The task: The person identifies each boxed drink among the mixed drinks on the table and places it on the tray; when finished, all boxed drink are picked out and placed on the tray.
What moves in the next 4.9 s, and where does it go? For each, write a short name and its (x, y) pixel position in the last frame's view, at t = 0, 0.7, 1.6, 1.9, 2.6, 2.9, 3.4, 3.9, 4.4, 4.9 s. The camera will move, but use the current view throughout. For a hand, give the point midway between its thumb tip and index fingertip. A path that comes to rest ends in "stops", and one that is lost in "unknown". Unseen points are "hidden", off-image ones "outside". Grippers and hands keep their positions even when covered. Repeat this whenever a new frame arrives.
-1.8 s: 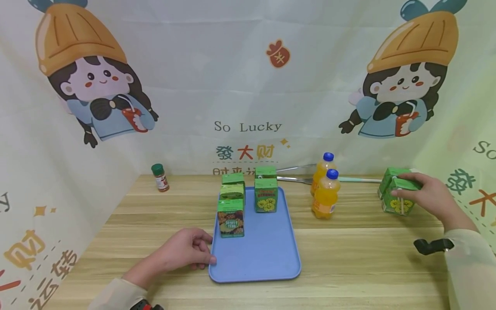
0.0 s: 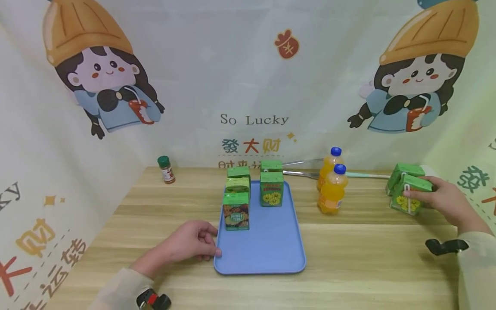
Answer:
green chrysanthemum tea carton: (410, 195) (410, 195) (410, 195) (409, 195) (403, 194) (397, 190) (380, 186) (368, 188) (352, 193) (330, 198)
right hand: (392, 184) (392, 184) (392, 184) (391, 184) (385, 183) (378, 179) (363, 177) (351, 180) (336, 184) (315, 188)

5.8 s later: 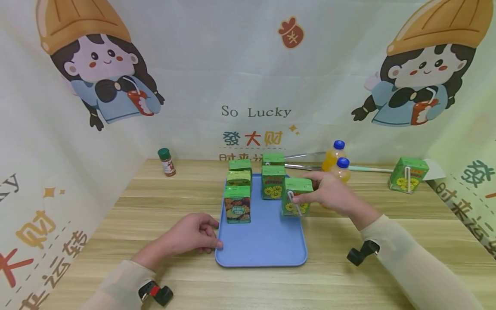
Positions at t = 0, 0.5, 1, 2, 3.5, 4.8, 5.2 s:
green chrysanthemum tea carton: (297, 197) (284, 196) (277, 196) stops
right hand: (284, 189) (270, 189) (264, 188) (262, 189) (268, 185) (300, 180) (314, 176)

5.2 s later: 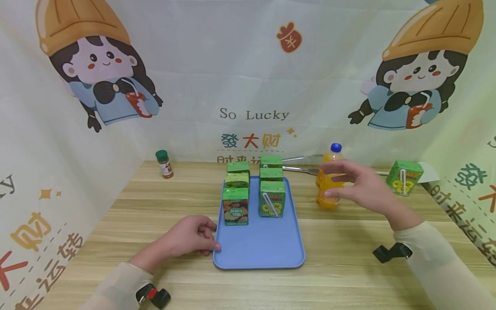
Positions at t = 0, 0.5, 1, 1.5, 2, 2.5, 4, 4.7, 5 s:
right hand: (312, 178) (335, 166) (354, 158) (360, 158) (365, 160) (369, 161) (381, 167) stops

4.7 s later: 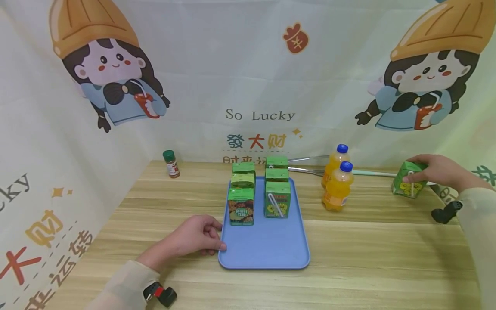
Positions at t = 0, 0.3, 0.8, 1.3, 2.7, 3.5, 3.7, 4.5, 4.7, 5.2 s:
green chrysanthemum tea carton: (409, 179) (410, 179) (410, 179) (412, 179) (412, 182) (411, 184) (409, 184) (391, 175) (387, 175) (380, 175)
right hand: (389, 169) (390, 168) (390, 167) (393, 167) (395, 172) (393, 174) (391, 174) (373, 167) (369, 166) (363, 167)

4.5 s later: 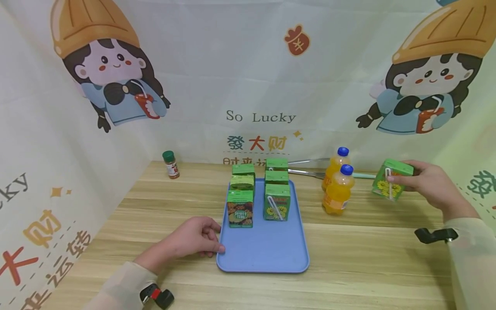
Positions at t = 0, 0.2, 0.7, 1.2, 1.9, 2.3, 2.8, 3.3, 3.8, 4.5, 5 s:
green chrysanthemum tea carton: (392, 179) (388, 179) (381, 179) (375, 180) (370, 185) (357, 189) (331, 196) (309, 207) (296, 215) (281, 218) (278, 219)
right hand: (374, 170) (370, 169) (364, 170) (358, 171) (352, 175) (340, 178) (315, 188) (295, 198) (282, 205) (268, 210) (266, 211)

